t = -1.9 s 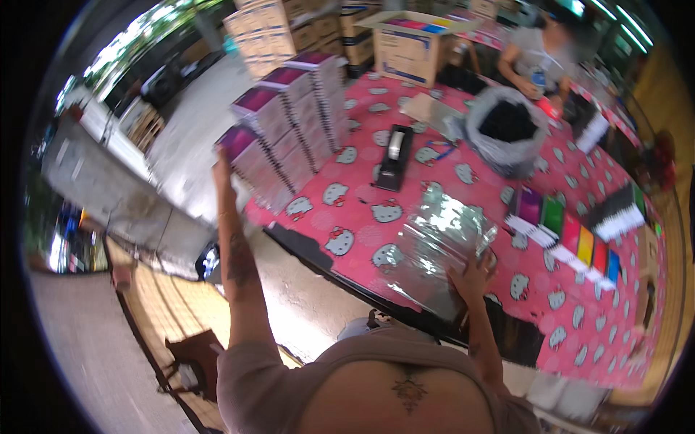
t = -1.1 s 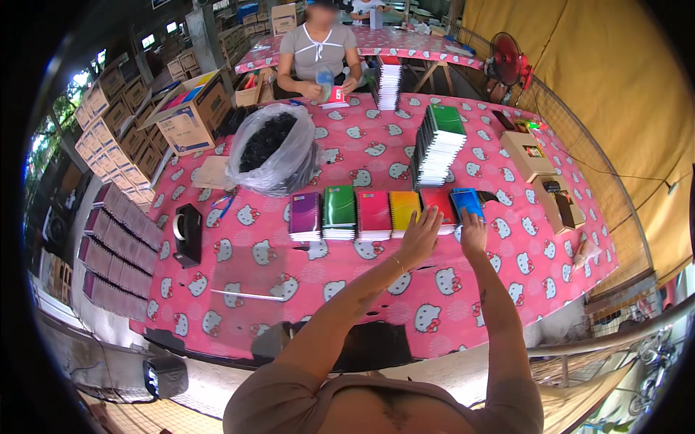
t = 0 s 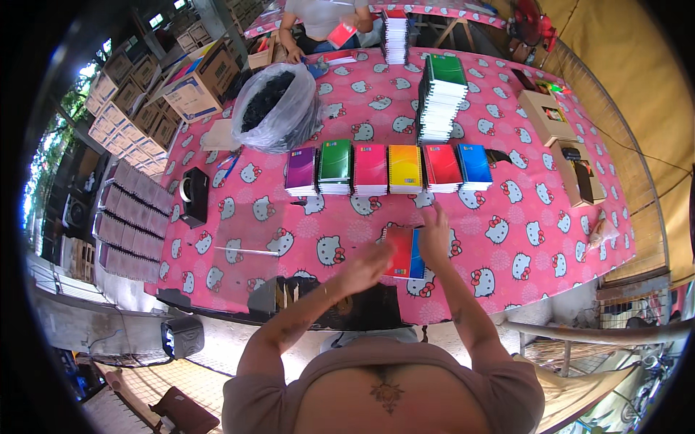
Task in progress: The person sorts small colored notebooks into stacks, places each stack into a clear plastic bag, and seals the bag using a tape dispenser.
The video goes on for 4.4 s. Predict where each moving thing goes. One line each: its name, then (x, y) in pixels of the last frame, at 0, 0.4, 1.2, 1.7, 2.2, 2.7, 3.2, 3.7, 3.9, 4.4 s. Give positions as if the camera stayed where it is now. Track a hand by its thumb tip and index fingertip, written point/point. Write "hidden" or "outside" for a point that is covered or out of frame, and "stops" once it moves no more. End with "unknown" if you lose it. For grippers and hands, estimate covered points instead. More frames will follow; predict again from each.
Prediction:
stack of small colored notebooks: (412, 253) (412, 253) (412, 253) (412, 253) (409, 256) (403, 253) (392, 254) (345, 278) (322, 278) (323, 280)
yellow spiral notebook: (404, 165) (422, 194) (420, 238) (420, 238) (420, 238) hidden hidden hidden hidden hidden
pink spiral notebook: (370, 165) (369, 166) (403, 259) (403, 259) hidden hidden hidden hidden hidden hidden
green spiral notebook: (335, 159) (335, 159) (334, 158) (386, 261) (389, 256) (374, 282) (374, 282) (336, 317) hidden hidden
red spiral notebook: (441, 164) (441, 164) (441, 164) (443, 162) (418, 257) (413, 252) (417, 256) hidden hidden hidden
purple spiral notebook: (301, 168) (301, 168) (301, 168) (301, 168) (301, 168) (298, 164) (384, 255) (336, 274) hidden hidden
left hand: (386, 262)/(391, 247) (366, 194)/(368, 182) (339, 189)/(347, 175) (350, 181)/(352, 171) (379, 276)/(388, 264) (293, 171)/(279, 171) (385, 239)/(387, 220) (333, 296)/(339, 278) (321, 299)/(316, 264) (325, 298)/(319, 259)
right hand: (420, 226)/(416, 207) (438, 210)/(434, 198) (412, 213)/(406, 200) (454, 185)/(449, 167) (418, 273)/(422, 260) (405, 253)/(429, 230) (415, 241)/(431, 235) (356, 267)/(355, 260) (340, 291)/(364, 248) (308, 298)/(334, 262)

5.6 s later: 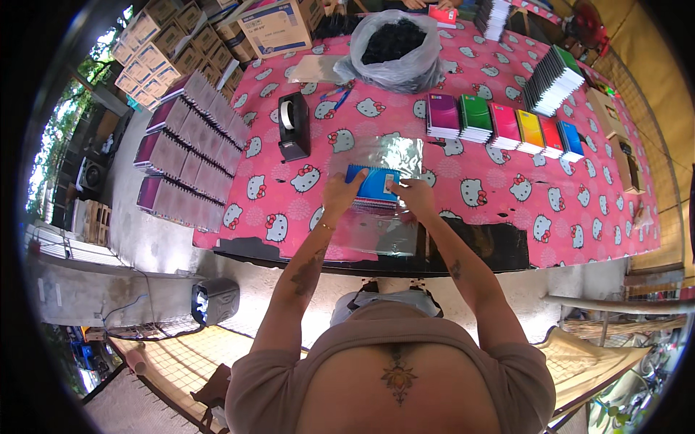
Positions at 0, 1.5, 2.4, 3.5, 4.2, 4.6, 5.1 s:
clear plastic wrapper: (380, 195) (372, 187) (372, 184) (376, 187) (375, 184) stops
left hand: (365, 172)/(348, 183) (340, 172)/(339, 172) (375, 143)/(379, 135) (369, 186)/(374, 173) (350, 193)/(348, 175) (287, 136)/(288, 138) (302, 158)/(299, 158)
right hand: (390, 183)/(400, 186) (354, 220)/(357, 194) (360, 215)/(357, 192) (369, 202)/(374, 178) (386, 202)/(383, 184) stops

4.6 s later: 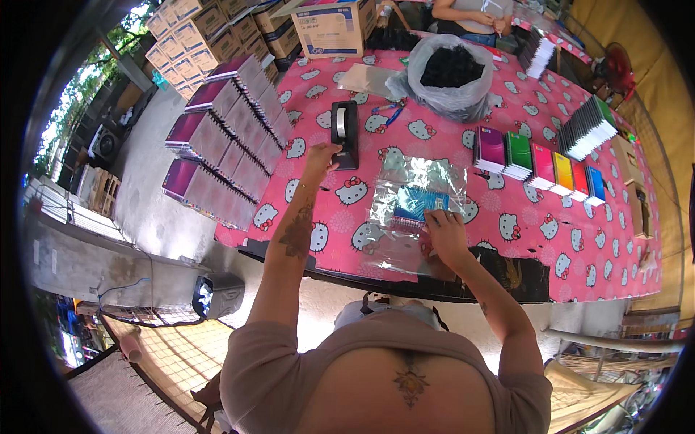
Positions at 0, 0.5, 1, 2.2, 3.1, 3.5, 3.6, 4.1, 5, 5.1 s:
left hand: (339, 145)/(338, 148) (352, 172)/(349, 171) (413, 215)/(396, 209) (340, 155)/(343, 156) (417, 187)/(422, 182) (417, 178)/(412, 156) (411, 185)/(411, 170) (411, 206)/(416, 196) (340, 148)/(340, 147) (342, 155)/(343, 155)
right hand: (429, 228)/(429, 213) (428, 229)/(430, 215) (424, 227)/(426, 209) (419, 207)/(419, 186) (437, 224)/(436, 195) (434, 192)/(431, 176) (432, 179)/(427, 167) (426, 207)/(423, 195) (429, 189)/(438, 178) (431, 190)/(440, 178)

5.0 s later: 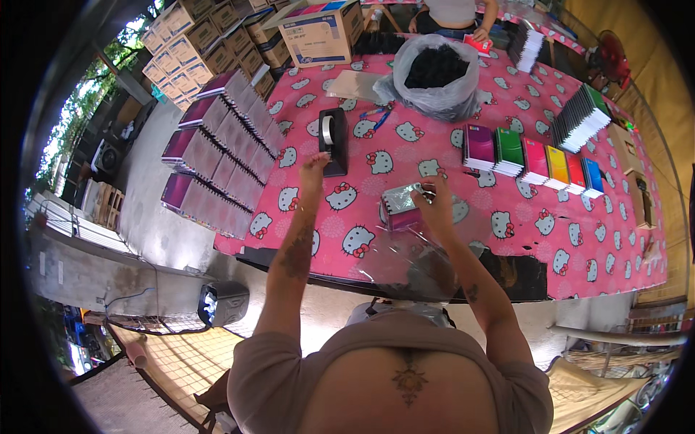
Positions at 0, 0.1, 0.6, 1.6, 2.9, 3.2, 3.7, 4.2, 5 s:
stack of small colored notebooks: (403, 206) (408, 205) (403, 210) (408, 214) (400, 230) (409, 228) (413, 226) (412, 230) (413, 224)
clear plastic wrapper: (403, 204) (408, 203) (403, 208) (408, 211) (402, 224) (411, 221) (415, 219) (413, 225) (414, 218)
left hand: (325, 159)/(326, 157) (327, 165)/(329, 165) (404, 193)/(396, 179) (384, 223)/(374, 201) (387, 204)/(392, 196) (392, 206)/(398, 202) (414, 190)/(416, 163) (398, 225)/(407, 209) (405, 195)/(403, 184)
right hand: (413, 194)/(422, 182) (415, 194)/(424, 182) (416, 193)/(425, 182) (410, 230)/(418, 203) (389, 227)/(394, 208) (427, 236)/(439, 207) (423, 220)/(424, 204) (419, 232)/(418, 218) (420, 211)/(429, 192)

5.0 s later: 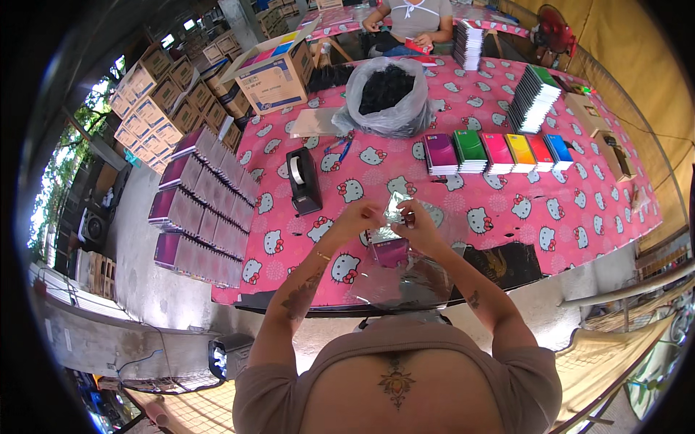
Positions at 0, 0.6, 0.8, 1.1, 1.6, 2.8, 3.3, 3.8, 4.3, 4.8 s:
stack of small colored notebooks: (389, 241) (378, 244) (381, 242) (397, 243) (395, 242) (165, 244) (179, 241) stops
clear plastic wrapper: (389, 235) (377, 240) (381, 239) (397, 240) (394, 240) (165, 244) (179, 241) stops
blue spiral notebook: hidden hidden hidden hidden hidden (559, 146) (559, 146) (559, 146) (575, 138) (617, 167)
left hand: (376, 216)/(373, 206) (293, 209)/(294, 211) (310, 207)/(306, 206) (379, 221)/(373, 211) (379, 212)/(374, 195) (144, 267)/(148, 269) (412, 236)/(404, 206) (552, 183)/(547, 168) (551, 159)/(546, 159) (504, 175)/(504, 156)
right hand: (393, 228)/(397, 208) (390, 229)/(393, 214) (389, 229)/(395, 212) (384, 228)/(392, 212) (379, 224)/(385, 204) (423, 259)/(436, 233) (464, 205)/(473, 181) (562, 168)/(562, 151) (563, 167)/(563, 162) (521, 164)/(516, 154)

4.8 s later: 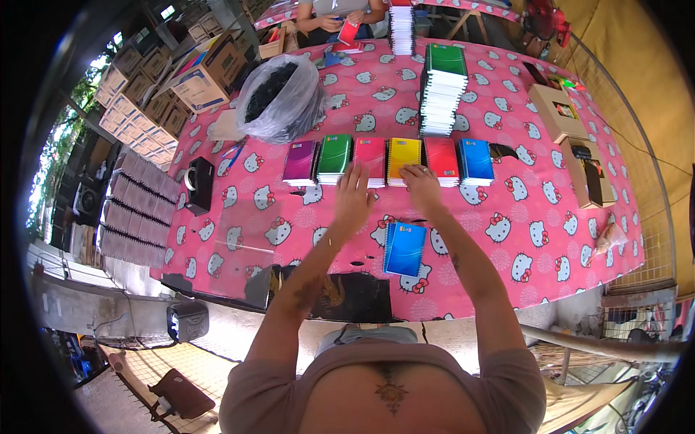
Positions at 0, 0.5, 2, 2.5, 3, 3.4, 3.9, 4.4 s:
yellow spiral notebook: (404, 158) (405, 249) (420, 229) hidden hidden hidden hidden hidden
pink spiral notebook: (369, 158) (377, 264) hidden hidden hidden hidden hidden hidden
green spiral notebook: (335, 154) (335, 154) (335, 154) (335, 154) (378, 283) (385, 284) stops
yellow spiral notebook: hidden (395, 163) (421, 185) (424, 216) (417, 250) (410, 272) stops
pink spiral notebook: hidden (359, 163) (363, 163) (353, 159) (386, 251) (395, 253) stops
purple spiral notebook: (300, 161) (300, 161) (300, 161) (300, 161) (300, 161) (293, 165) (362, 207) (360, 256)
blue spiral notebook: (476, 158) (476, 158) (476, 158) (476, 158) (476, 158) (476, 158) (471, 162) (417, 244)
left hand: (370, 195)/(368, 173) (393, 229)/(386, 222) (356, 189)/(364, 175) (339, 189)/(344, 171) (377, 265)/(367, 244) (303, 184)/(300, 163) (341, 186)/(345, 174) (361, 226)/(357, 223)
right hand: (406, 180)/(400, 168) (422, 235)/(423, 224) (441, 198)/(442, 189) (424, 217)/(421, 207) (406, 253)/(423, 233) (475, 190)/(474, 168) (481, 184)/(476, 168) (427, 263)/(421, 254)

